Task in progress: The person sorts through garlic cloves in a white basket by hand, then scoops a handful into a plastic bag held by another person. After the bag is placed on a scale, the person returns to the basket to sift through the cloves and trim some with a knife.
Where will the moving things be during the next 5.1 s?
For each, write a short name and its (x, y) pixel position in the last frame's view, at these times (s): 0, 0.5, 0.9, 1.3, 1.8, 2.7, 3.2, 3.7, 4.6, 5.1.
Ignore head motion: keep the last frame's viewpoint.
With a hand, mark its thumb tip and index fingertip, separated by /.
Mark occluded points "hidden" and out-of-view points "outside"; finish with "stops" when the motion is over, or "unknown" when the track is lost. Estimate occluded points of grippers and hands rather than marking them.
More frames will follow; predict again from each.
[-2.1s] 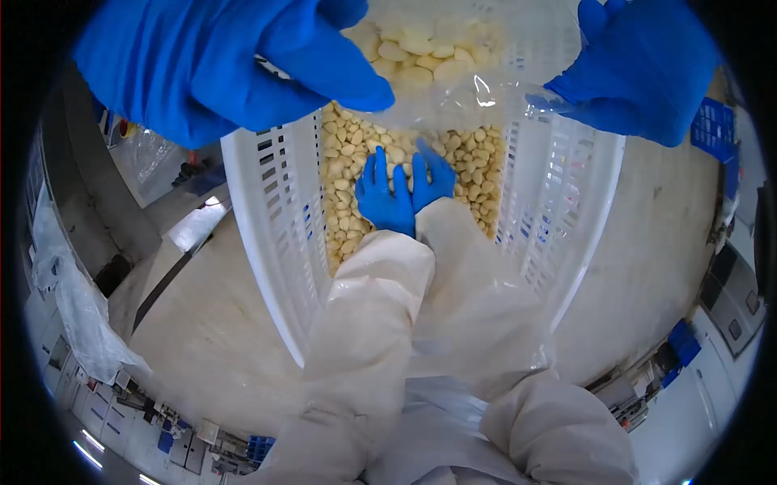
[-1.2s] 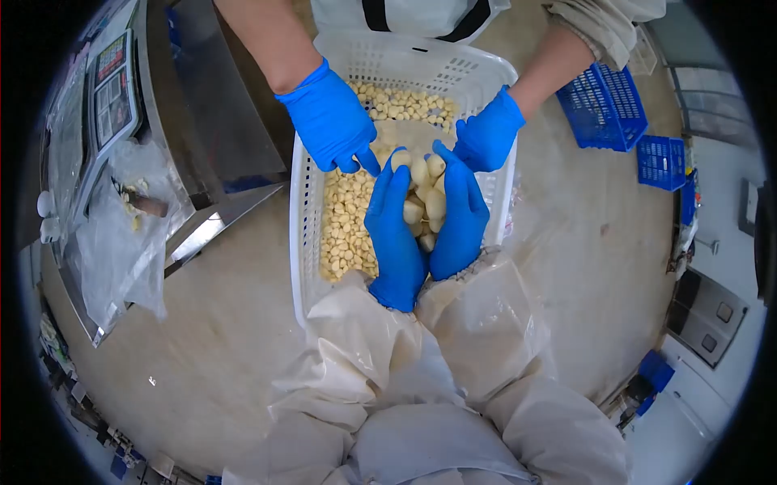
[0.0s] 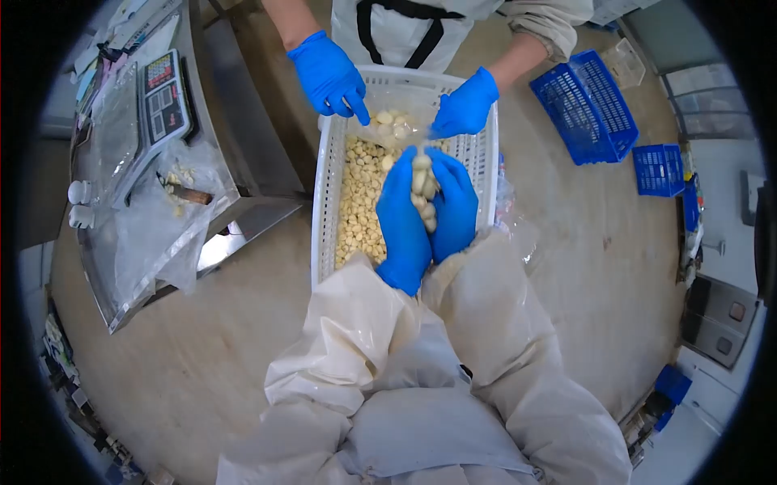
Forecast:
handful of peeled garlic cloves: (424, 189) (441, 249) (455, 271) (419, 266) (394, 234) (385, 273) hidden hidden hidden hidden
left hand: (407, 165)/(424, 165) (420, 226)/(440, 222) (436, 230)/(443, 258) (407, 231)/(426, 262) (375, 204)/(390, 203) (371, 260)/(373, 259) (327, 205)/(320, 202) stops
right hand: (437, 167)/(428, 157) (424, 258)/(444, 231) (434, 261)/(445, 242) (429, 250)/(431, 231) (425, 201)/(423, 196) (402, 254)/(396, 257) (413, 251)/(417, 247) (392, 213)/(398, 212) stops

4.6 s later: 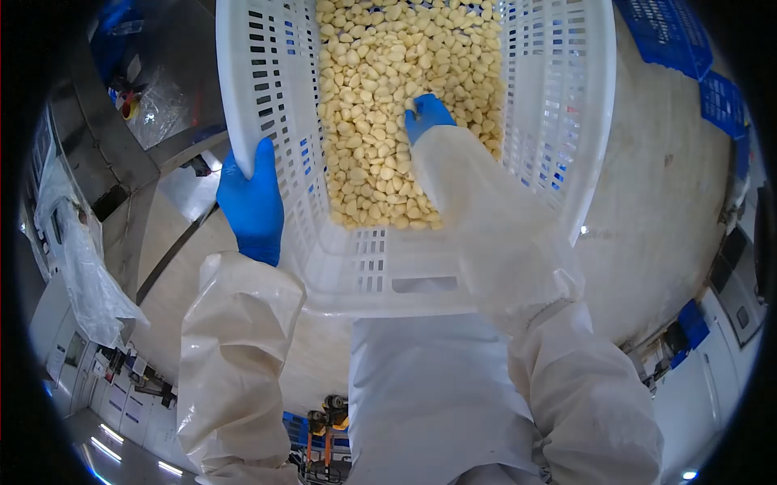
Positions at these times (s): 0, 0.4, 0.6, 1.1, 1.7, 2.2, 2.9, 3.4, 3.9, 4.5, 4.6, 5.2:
left hand: (265, 144)/(257, 137) (266, 143)/(259, 136) (264, 144)/(256, 136) (264, 144)/(257, 137) (265, 145)/(257, 136) (267, 145)/(258, 138) (265, 146)/(259, 138) (268, 147)/(257, 137) (379, 226)/(380, 187) (390, 213)/(394, 182) (359, 195)/(359, 160) (266, 135)/(245, 118)
right hand: (407, 113)/(417, 104) (413, 114)/(425, 106) (407, 110)/(423, 102) (412, 106)/(423, 110) (453, 112)/(451, 116) (629, 180)/(629, 179) (414, 152)/(410, 136) (409, 147)/(413, 133) (392, 217)/(395, 193) (564, 223)/(560, 213) (618, 216)/(612, 204) (563, 181)/(580, 149)

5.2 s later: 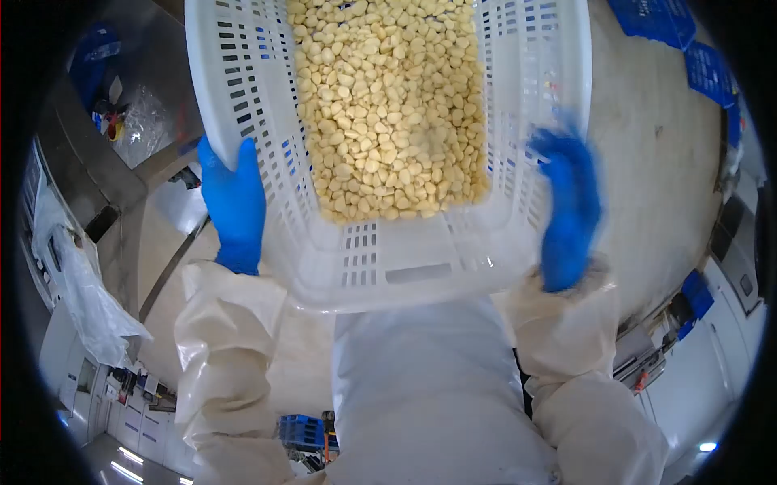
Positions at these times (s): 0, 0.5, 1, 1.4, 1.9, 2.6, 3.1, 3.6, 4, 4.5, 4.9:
right hand: (544, 156)/(559, 122) (435, 145)/(459, 148) (360, 149)/(378, 114) (415, 38)/(428, 16) (350, 133)/(354, 104) (409, 71)/(423, 40) (353, 169)/(346, 139) (392, 90)/(403, 56) (351, 104)/(358, 69) (379, 76)/(387, 47) (334, 61)/(342, 38)

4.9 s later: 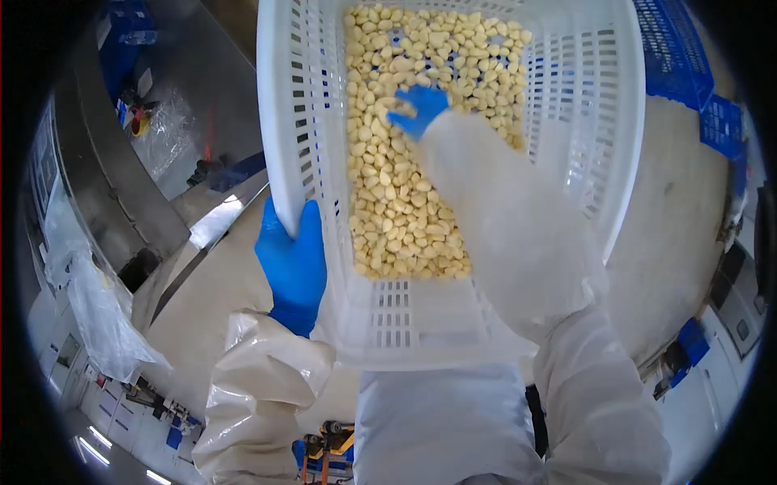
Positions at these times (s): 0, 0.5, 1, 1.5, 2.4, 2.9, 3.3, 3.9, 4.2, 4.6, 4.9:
right hand: (390, 117)/(398, 91) (349, 107)/(353, 74) (405, 158)/(403, 134) (378, 45)/(368, 25) (474, 75)/(484, 51) (428, 194)/(424, 168) (462, 215)/(466, 183) (453, 123)/(457, 120) (469, 129)/(471, 130) (629, 252)/(636, 247) (627, 248)/(645, 238)

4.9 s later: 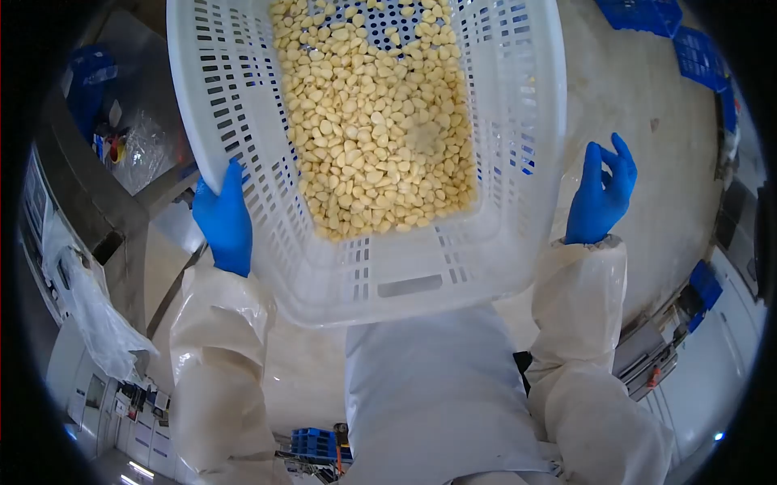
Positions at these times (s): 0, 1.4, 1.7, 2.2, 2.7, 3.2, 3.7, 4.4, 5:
right hand: (584, 150)/(604, 136) (401, 71)/(417, 40) (400, 108)/(420, 85) (343, 191)/(342, 153) (304, 100)/(309, 69) (357, 236)/(342, 212) (401, 132)/(399, 115) (384, 138)/(389, 122) (374, 208)/(365, 187)

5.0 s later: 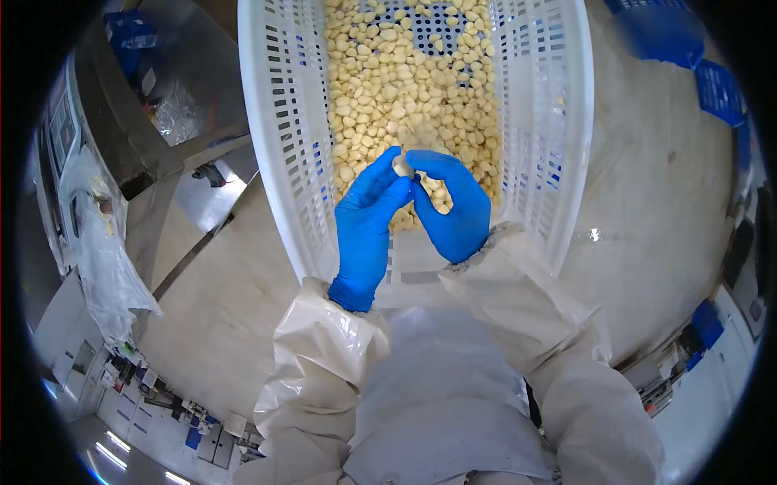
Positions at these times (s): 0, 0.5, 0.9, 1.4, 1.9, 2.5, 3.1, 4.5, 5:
peeled garlic clove: (403, 167) (419, 174) (430, 188) (417, 177) hidden hidden hidden hidden hidden
left hand: (403, 181)/(396, 154) (419, 190)/(414, 160) (425, 199)/(430, 171) (418, 190)/(411, 164) (369, 195)/(360, 173) (362, 204)/(342, 191) (367, 182)/(341, 192) (366, 165)/(343, 160) (389, 153)/(371, 154)
right hand: (418, 184)/(416, 161) (434, 179)/(428, 174) (438, 187)/(436, 189) (476, 179)/(470, 180) (625, 171)/(636, 164) (501, 142)/(498, 125) (399, 99)/(413, 74) (455, 154)/(467, 152) (450, 146)/(454, 151)

